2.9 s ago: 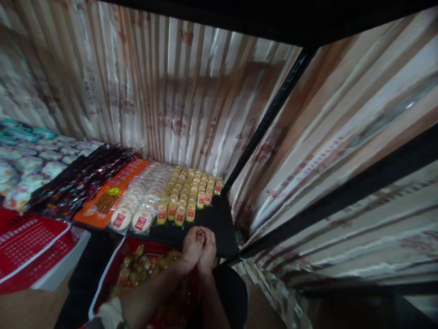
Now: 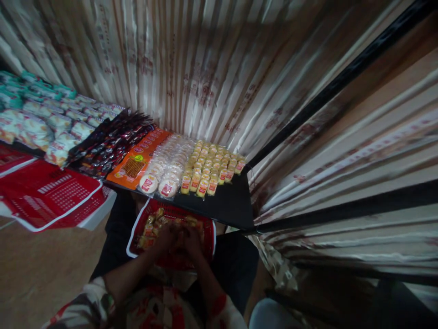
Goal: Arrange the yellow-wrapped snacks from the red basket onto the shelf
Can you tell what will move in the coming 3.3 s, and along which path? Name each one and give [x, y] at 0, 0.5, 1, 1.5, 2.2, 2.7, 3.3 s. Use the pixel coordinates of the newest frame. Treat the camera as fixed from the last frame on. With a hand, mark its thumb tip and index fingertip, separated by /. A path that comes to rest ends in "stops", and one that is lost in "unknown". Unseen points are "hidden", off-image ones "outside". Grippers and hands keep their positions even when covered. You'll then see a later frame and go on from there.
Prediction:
yellow-wrapped snack with red label: hidden [178, 227] [183, 223] [202, 218] [233, 201] [241, 184] [243, 177]
left hand: [175, 228]/[178, 228] [175, 224]/[176, 226] [183, 214]/[178, 221] [205, 208]/[198, 213] [232, 199]/[231, 202] [239, 186]/[241, 183] [245, 182]/[246, 178]
right hand: [185, 233]/[180, 225] [189, 232]/[184, 224] [188, 234]/[185, 226] [204, 228]/[202, 216] [233, 209]/[233, 202] [242, 192]/[241, 188] [245, 183]/[243, 178]

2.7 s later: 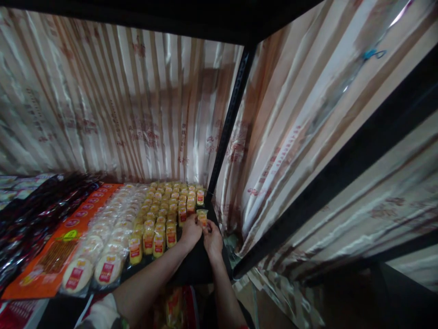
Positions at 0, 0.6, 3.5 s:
yellow-wrapped snack with red label: [202, 218] [203, 210] hidden
left hand: [199, 222]/[202, 218] [205, 215]/[206, 209] unknown
right hand: [206, 228]/[205, 222] [207, 215]/[205, 209] unknown

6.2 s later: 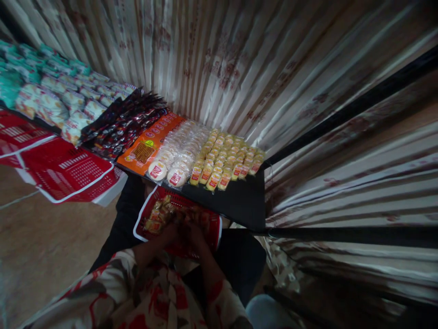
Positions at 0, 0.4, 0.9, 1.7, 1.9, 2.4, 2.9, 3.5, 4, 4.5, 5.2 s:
yellow-wrapped snack with red label: hidden hidden [194, 222] [209, 218] [217, 215] [237, 205] [252, 194] [262, 183] [260, 173] [258, 170] [257, 168]
left hand: [183, 232]/[182, 233] [188, 230]/[189, 230] [189, 230]/[192, 225] [211, 219]/[211, 214] [219, 213]/[220, 209] [237, 206]/[240, 201] [254, 196]/[257, 193] [260, 187]/[262, 184] [257, 183]/[258, 176] stops
right hand: [187, 228]/[181, 228] [194, 224]/[189, 221] [203, 221]/[199, 221] [217, 223]/[211, 223] [227, 223]/[219, 219] [240, 217]/[243, 205] [251, 205]/[256, 196] [259, 187]/[265, 183] [258, 179]/[263, 176] [257, 177]/[260, 173] [256, 177]/[261, 170]

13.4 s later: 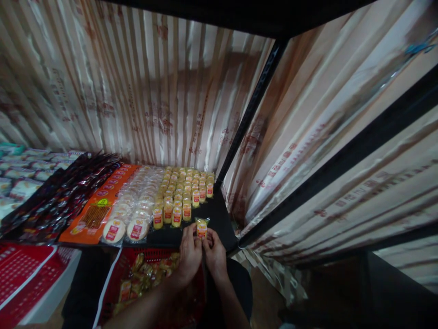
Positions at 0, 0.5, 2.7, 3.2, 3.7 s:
yellow-wrapped snack with red label: [202, 228] [210, 213] [211, 194] stops
left hand: [196, 239]/[197, 225] [207, 217]/[206, 210] [214, 204]/[217, 199] [212, 206]/[212, 200] [210, 214]/[211, 207]
right hand: [204, 237]/[203, 231] [212, 218]/[211, 214] [213, 202]/[213, 200] [212, 203]/[214, 199] [214, 207]/[216, 202]

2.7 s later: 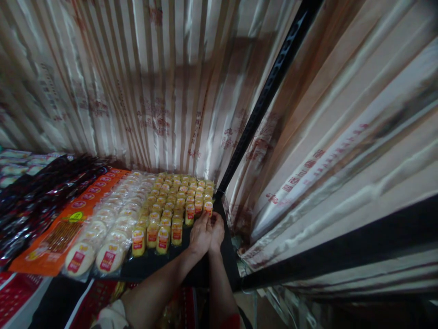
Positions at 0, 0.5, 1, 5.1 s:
left hand: [211, 224]/[215, 217] [207, 226]/[209, 217] [205, 237]/[207, 227] [145, 315]/[154, 315]
right hand: [210, 219]/[210, 215] [209, 221]/[212, 215] [211, 226]/[215, 219] [153, 321]/[153, 309]

